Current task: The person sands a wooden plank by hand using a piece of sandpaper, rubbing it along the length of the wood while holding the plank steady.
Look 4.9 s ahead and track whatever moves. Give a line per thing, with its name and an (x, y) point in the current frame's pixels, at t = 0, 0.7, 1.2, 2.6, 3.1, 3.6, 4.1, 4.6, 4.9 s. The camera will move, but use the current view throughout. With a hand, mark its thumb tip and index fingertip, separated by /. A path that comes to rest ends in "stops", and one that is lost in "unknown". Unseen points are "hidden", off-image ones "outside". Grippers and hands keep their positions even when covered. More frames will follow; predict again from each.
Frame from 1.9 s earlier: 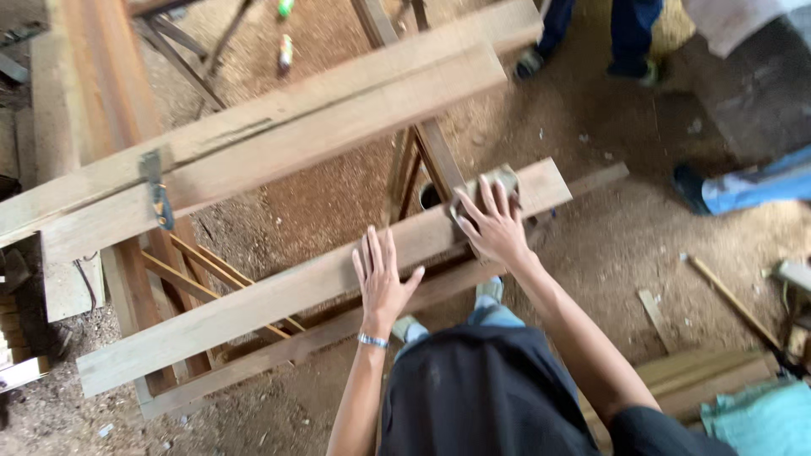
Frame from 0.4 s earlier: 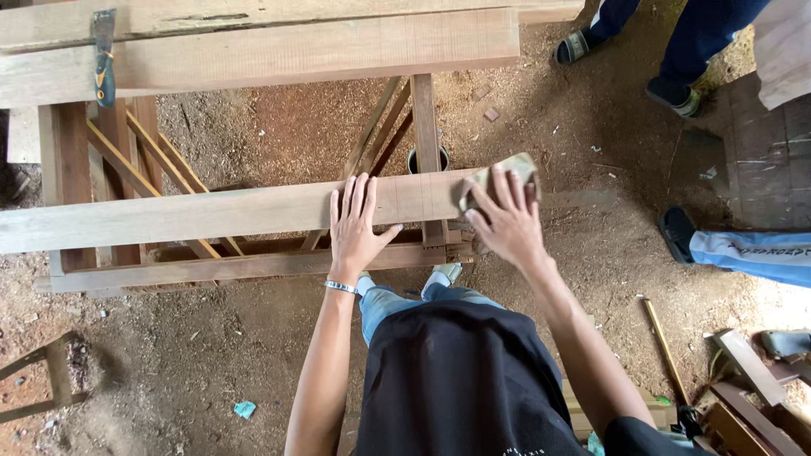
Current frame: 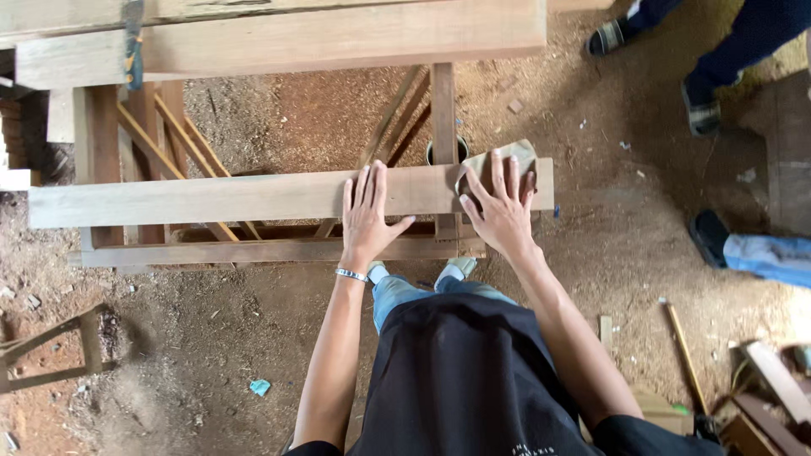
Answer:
folded piece of sandpaper: (497, 174) (524, 180) (515, 189) (518, 182) (461, 191) (421, 185) (423, 194) (430, 203) (358, 181)
left hand: (411, 220)/(380, 163) (410, 221)/(381, 164) (413, 221)/(385, 166) (539, 240)/(554, 182) (497, 238)/(494, 181) (473, 230)/(457, 174) (466, 239)/(455, 189) (476, 238)/(463, 195) (416, 195)/(391, 161)
right hand: (467, 199)/(470, 165) (490, 203)/(497, 170) (482, 213)/(487, 180) (571, 184)/(553, 177) (566, 169)/(546, 163) (565, 158)/(547, 164) (562, 161)/(552, 160) (563, 162)/(562, 158) (565, 164)/(564, 161)

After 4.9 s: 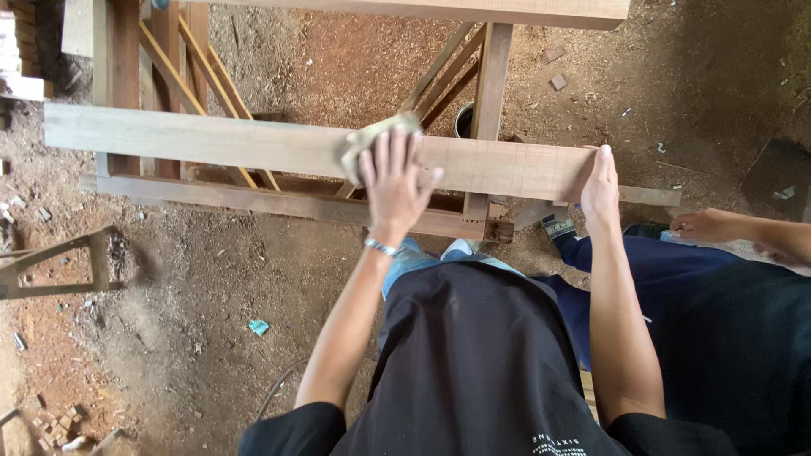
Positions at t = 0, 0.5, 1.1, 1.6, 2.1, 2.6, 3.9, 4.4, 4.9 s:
folded piece of sandpaper: (380, 147) (328, 166) (269, 158) (264, 172) (269, 159) (237, 144) (273, 146) (184, 137) (184, 151)
left hand: (440, 169)/(418, 129) (382, 187)/(367, 151) (316, 178)/(304, 141) (295, 201)/(295, 167) (309, 187)/(300, 152) (287, 156)/(269, 123) (320, 173)/(309, 140) (227, 147)/(211, 118) (225, 165)/(217, 135)
right hand: (607, 149)/(604, 146) (526, 148)/(545, 124) (428, 124)/(437, 107) (421, 127)/(430, 117) (428, 135)/(434, 124) (425, 135)/(432, 128) (404, 129)/(411, 116) (354, 146)/(358, 127) (354, 147)/(360, 129)

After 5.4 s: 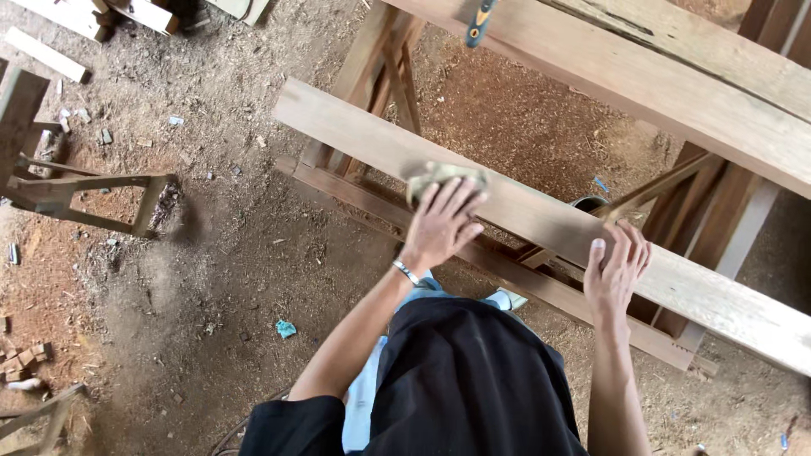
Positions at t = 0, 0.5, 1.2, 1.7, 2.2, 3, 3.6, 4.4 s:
folded piece of sandpaper: (447, 187) (407, 159) (442, 191) (417, 168) (355, 155) (305, 115) (288, 115) (309, 125)
left hand: (481, 225)/(483, 188) (447, 186)/(437, 151) (476, 228)/(476, 192) (461, 183)/(449, 154) (399, 174)/(392, 144) (339, 137)/(335, 106) (324, 136)/(321, 107) (349, 149)/(339, 113)
right hand: (598, 240)/(611, 226) (541, 226)/(556, 208) (534, 228)/(556, 206) (546, 226)/(563, 203) (543, 226)/(557, 207) (478, 200)/(495, 181) (479, 204)/(497, 187) (481, 204)/(499, 188)

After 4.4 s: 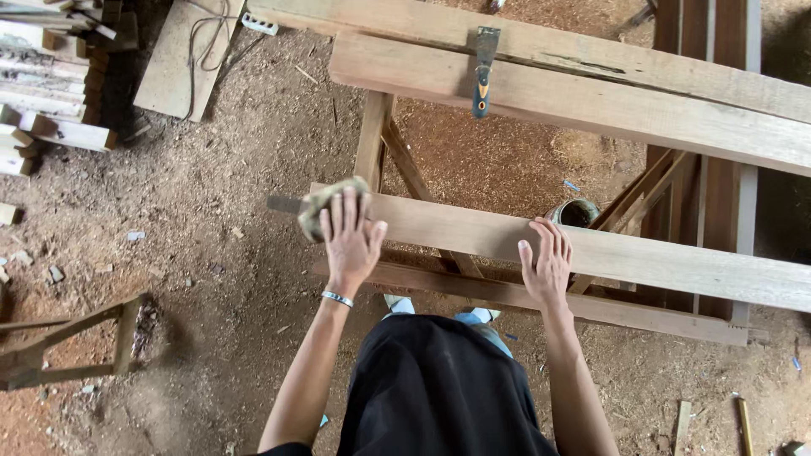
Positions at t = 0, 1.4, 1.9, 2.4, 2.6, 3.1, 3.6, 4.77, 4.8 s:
folded piece of sandpaper: (335, 209) (393, 226) (396, 231) (431, 224) (432, 218) (451, 212) (490, 221) (613, 242) (612, 241)
left hand: (381, 222)/(362, 190) (432, 256)/(426, 222) (408, 255)/(411, 232) (394, 231)/(402, 210) (379, 215)/(374, 186) (382, 214)/(376, 184) (379, 214)/(373, 186) (473, 233)/(469, 207) (473, 233)/(468, 207)
right hand: (524, 242)/(535, 223) (515, 246)/(530, 230) (432, 264)/(438, 231) (405, 247)/(422, 216) (398, 246)/(413, 214) (426, 233)/(432, 203) (465, 244)/(472, 213) (576, 254)/(593, 227) (579, 253)/(597, 226)

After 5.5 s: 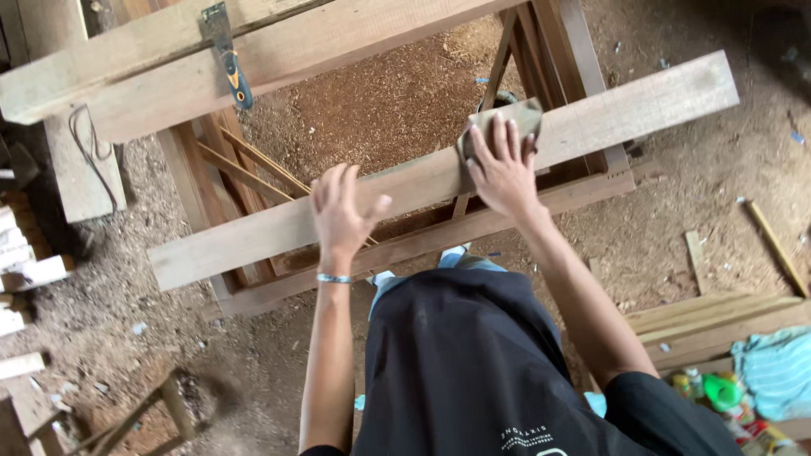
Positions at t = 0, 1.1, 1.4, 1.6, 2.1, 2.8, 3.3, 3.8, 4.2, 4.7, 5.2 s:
folded piece of sandpaper: (499, 136) (500, 151) (442, 157) (467, 167) (497, 148) (601, 134) (608, 136) (614, 128) (616, 111) (600, 115) (566, 134)
left hand: (388, 198)/(355, 166) (424, 209)/(381, 158) (415, 211)/(385, 158) (419, 209)/(380, 157) (430, 211)/(390, 159) (518, 193)/(489, 139) (511, 200)/(488, 142) (516, 196)/(491, 139) (515, 195)/(490, 139) (513, 198)/(488, 140) (509, 199)/(488, 140)
right hand: (472, 158)/(474, 123) (471, 177)/(475, 141) (423, 187)/(421, 153) (448, 200)/(447, 165) (474, 183)/(473, 147) (571, 166)/(570, 130) (579, 169)/(576, 134) (583, 163)/(582, 125) (579, 143)/(578, 107) (563, 150)/(562, 113) (537, 177)/(532, 141)

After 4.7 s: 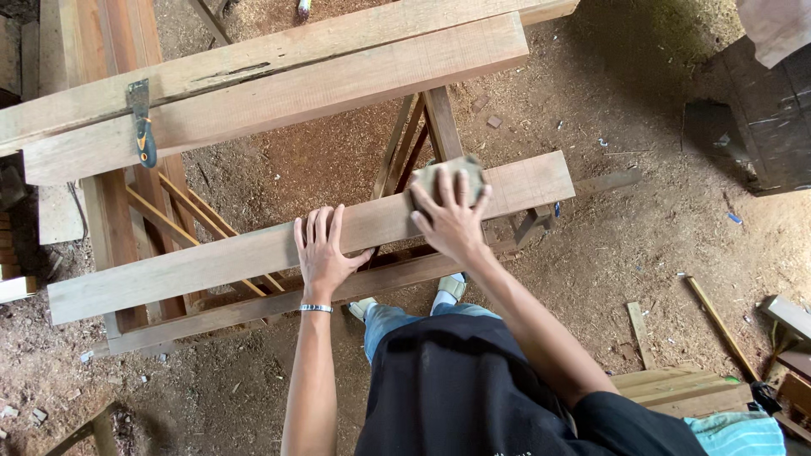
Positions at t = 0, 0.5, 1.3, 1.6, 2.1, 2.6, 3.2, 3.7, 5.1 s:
folded piece of sandpaper: (447, 186) (417, 202) (391, 207) (400, 197) (396, 208) (387, 214) (402, 210) (397, 217) (421, 202)
left hand: (372, 256)/(340, 205) (369, 257)/(339, 205) (367, 259)/(330, 205) (361, 258)/(323, 202) (340, 259)/(316, 205) (335, 264)/(311, 205) (335, 265)/(311, 206) (336, 264)/(309, 208) (375, 259)/(342, 207)
right hand: (414, 216)/(414, 183) (391, 239)/(385, 207) (363, 243)/(357, 212) (369, 227)/(367, 194) (362, 228)/(366, 195) (357, 230)/(366, 199) (368, 225)/(380, 194) (369, 241)/(371, 209) (392, 230)/(392, 198)

